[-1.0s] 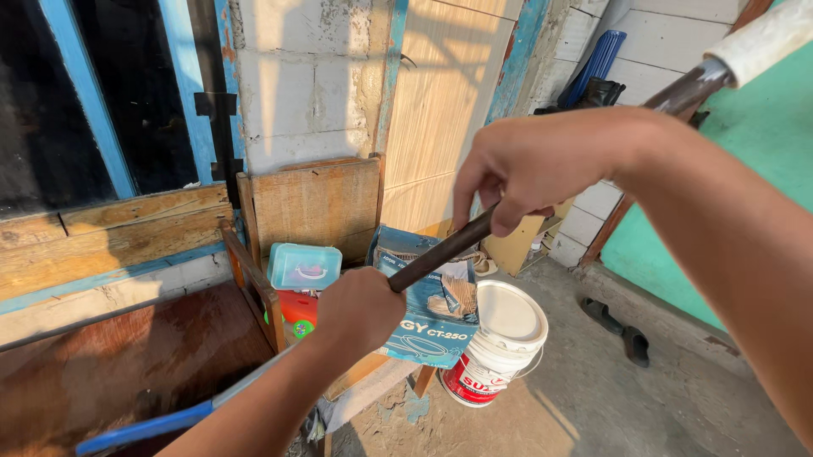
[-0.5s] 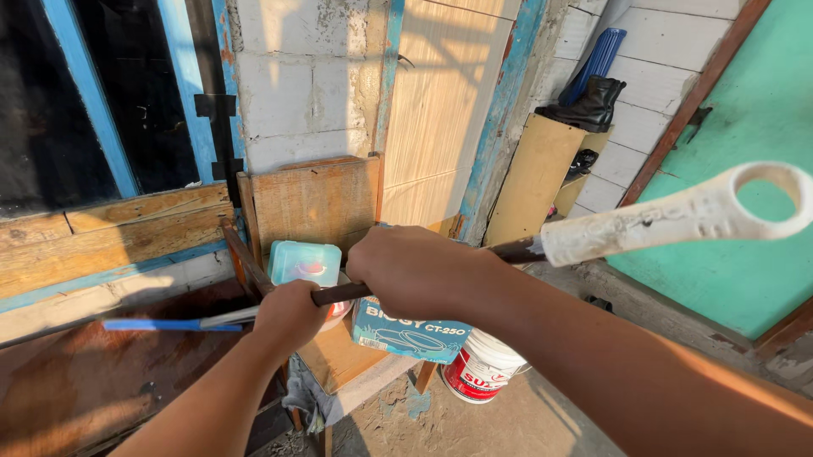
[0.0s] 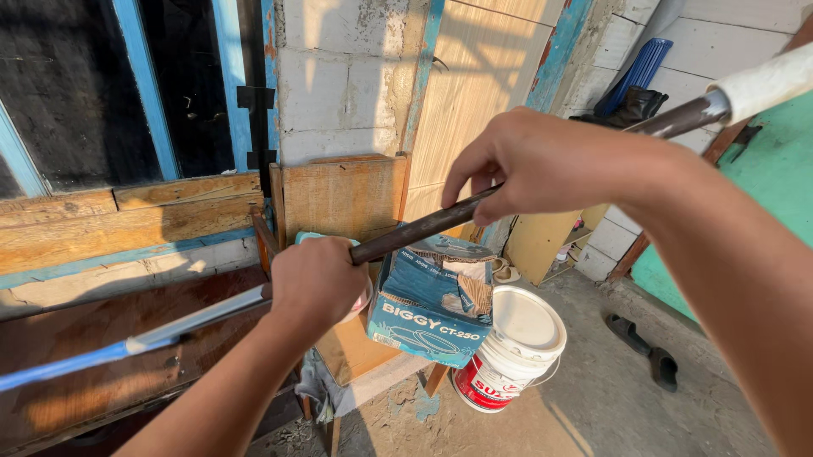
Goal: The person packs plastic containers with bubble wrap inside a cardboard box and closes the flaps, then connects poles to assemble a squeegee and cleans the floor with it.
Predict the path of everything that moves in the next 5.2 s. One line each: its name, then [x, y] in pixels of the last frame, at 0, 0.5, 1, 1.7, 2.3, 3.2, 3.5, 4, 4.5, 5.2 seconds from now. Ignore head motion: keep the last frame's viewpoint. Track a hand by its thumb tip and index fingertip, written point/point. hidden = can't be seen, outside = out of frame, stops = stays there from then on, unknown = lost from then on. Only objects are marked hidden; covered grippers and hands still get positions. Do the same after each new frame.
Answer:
long-handled broom with blue head: [371, 251] [281, 306] [288, 259] [367, 289] [306, 360] [347, 348] [399, 316] [334, 328] [445, 324] [331, 321]
left hand: [354, 263]/[347, 280] [283, 311]/[278, 321] [276, 267]/[277, 282] [352, 302]/[344, 316] [287, 373]/[280, 391] [324, 361]/[308, 369] [368, 338]/[355, 341] [318, 333]/[302, 329] [417, 330]/[409, 328] [310, 331]/[299, 328]
right hand: [486, 220]/[456, 207] [361, 310]/[334, 296] [380, 261]/[353, 235] [496, 259]/[464, 247] [458, 304]/[423, 289] [507, 335]/[476, 315] [586, 264]/[569, 240] [439, 355]/[400, 344] [607, 325]/[564, 303] [431, 350]/[400, 332]

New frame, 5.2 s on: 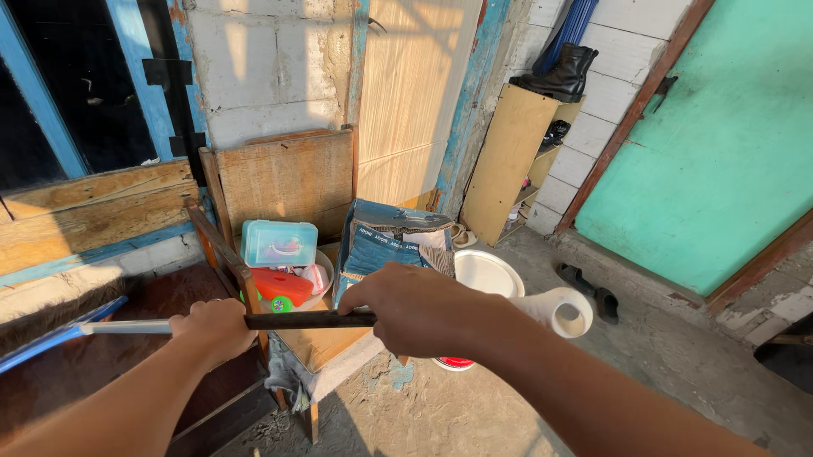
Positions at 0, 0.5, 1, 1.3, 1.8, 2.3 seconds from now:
long-handled broom with blue head: [273, 321] [400, 312] [239, 333] [371, 328] [660, 315] outside
left hand: [255, 336]/[242, 335] [376, 329]/[365, 330] [218, 343]/[211, 356] [355, 348]/[327, 360] [737, 251]/[696, 263] outside
right hand: [383, 332]/[347, 320] [573, 291]/[525, 272] [376, 331]/[339, 315] [523, 251]/[492, 251] [741, 320]/[727, 300] outside

